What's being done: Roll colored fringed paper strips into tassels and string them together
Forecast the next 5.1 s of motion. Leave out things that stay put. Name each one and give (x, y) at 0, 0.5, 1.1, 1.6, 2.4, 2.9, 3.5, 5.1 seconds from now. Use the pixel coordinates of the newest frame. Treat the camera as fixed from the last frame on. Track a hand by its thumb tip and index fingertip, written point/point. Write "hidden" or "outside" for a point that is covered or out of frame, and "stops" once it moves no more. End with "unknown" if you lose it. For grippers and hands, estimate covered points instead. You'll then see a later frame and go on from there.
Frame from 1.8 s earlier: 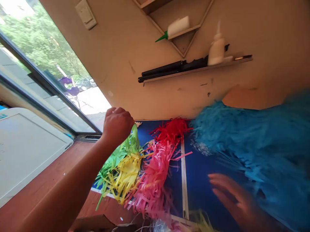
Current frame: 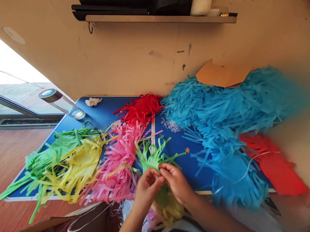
green fringed paper sheet (tassel): (154, 168) (156, 167) (156, 167) (155, 168) (156, 168) (156, 169) (176, 158) (175, 158)
left hand: (165, 176)/(159, 177) (160, 171)/(157, 176) (158, 169)/(157, 177) (162, 175)/(158, 178) (159, 175)/(157, 180) (158, 178)/(157, 179) (20, 151)/(19, 145) (153, 170)/(167, 161)
right hand: (159, 169)/(157, 168) (160, 171)/(158, 171) (160, 174)/(161, 175) (160, 173)/(161, 174) (161, 176)/(160, 178) (160, 174)/(161, 178) (189, 156)/(190, 156) (214, 147)/(213, 139)

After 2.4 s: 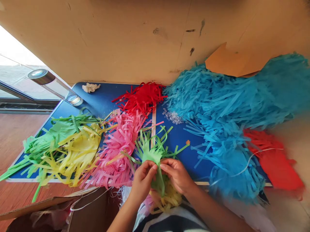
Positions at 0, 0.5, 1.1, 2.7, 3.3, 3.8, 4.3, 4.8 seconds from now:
green fringed paper sheet (tassel): (155, 159) (155, 159) (176, 149) (175, 149) (169, 150) (174, 151) (173, 149) (172, 148)
left hand: (158, 165)/(156, 170) (157, 168)/(156, 169) (6, 135)/(5, 128) (153, 160)/(167, 152) (143, 152)/(153, 146) (167, 158)/(172, 157) (164, 146)/(160, 152) (163, 147)/(160, 151)
right hand: (160, 166)/(158, 167) (159, 164)/(160, 168) (190, 148)/(190, 148) (217, 141)/(216, 132) (187, 158)/(179, 154) (184, 157)/(181, 159) (182, 146)/(183, 149) (179, 145)/(183, 147)

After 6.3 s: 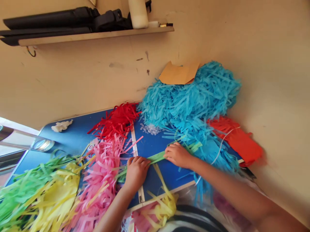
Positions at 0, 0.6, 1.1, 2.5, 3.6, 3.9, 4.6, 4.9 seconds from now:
left hand: (149, 163)/(151, 163) (148, 158)/(146, 165) (150, 160)/(153, 161) (147, 158)/(146, 162) (152, 156)/(154, 157) (151, 156)/(152, 158) (147, 159)/(148, 161) (148, 157)/(146, 160)
right hand: (166, 158)/(165, 158) (164, 152)/(167, 153) (161, 157)/(163, 159) (165, 149)/(167, 151) (160, 152)/(161, 151) (156, 155)/(156, 153) (164, 152)/(166, 153) (166, 150)/(167, 151)

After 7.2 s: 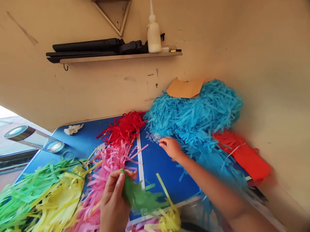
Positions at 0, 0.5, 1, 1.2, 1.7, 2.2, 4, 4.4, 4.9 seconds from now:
green fringed paper sheet (tassel): (136, 193) (147, 206) (152, 204) (154, 203) (155, 189) (155, 185) (184, 192) (172, 210) (160, 207)
white string: (231, 153) (231, 153) (231, 153) (231, 153) (231, 153) (231, 153) (204, 148) (182, 173) (178, 170)
small clear plastic ring: hidden (160, 142) (159, 170) (162, 172) (162, 177) (165, 176) hidden hidden hidden
left hand: (130, 175)/(130, 175) (147, 172)/(146, 176) (157, 174)/(157, 177) (159, 175)/(159, 178) (161, 180)/(159, 176) (162, 180)/(162, 177) (187, 181)/(185, 188) (171, 187)/(170, 193) (157, 182)/(155, 183)
right hand: (159, 146)/(157, 146) (164, 144)/(161, 147) (158, 174)/(157, 170) (161, 174)/(162, 169) (163, 177)/(161, 174) (166, 174)/(166, 178) (199, 164)/(197, 168) (197, 145)/(194, 150) (167, 184)/(172, 196)

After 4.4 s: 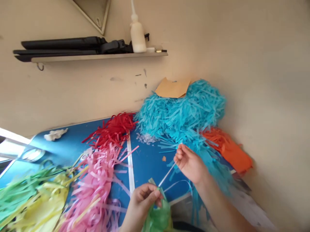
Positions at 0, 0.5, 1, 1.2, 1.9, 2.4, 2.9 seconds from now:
green fringed paper sheet (tassel): (159, 213) (147, 211) (152, 214) (155, 215) (162, 223) (151, 215) (153, 209)
left hand: (158, 189)/(158, 195) (144, 185)/(144, 187) (150, 190)/(148, 190) (153, 192)/(149, 193) (159, 192)/(154, 182) (147, 191)/(143, 189) (149, 188)/(146, 186)
right hand: (182, 145)/(180, 150) (154, 186)/(159, 199) (154, 190)/(159, 203) (152, 193)/(151, 184) (167, 182)/(164, 180) (157, 199)/(156, 195) (154, 183)/(153, 186)

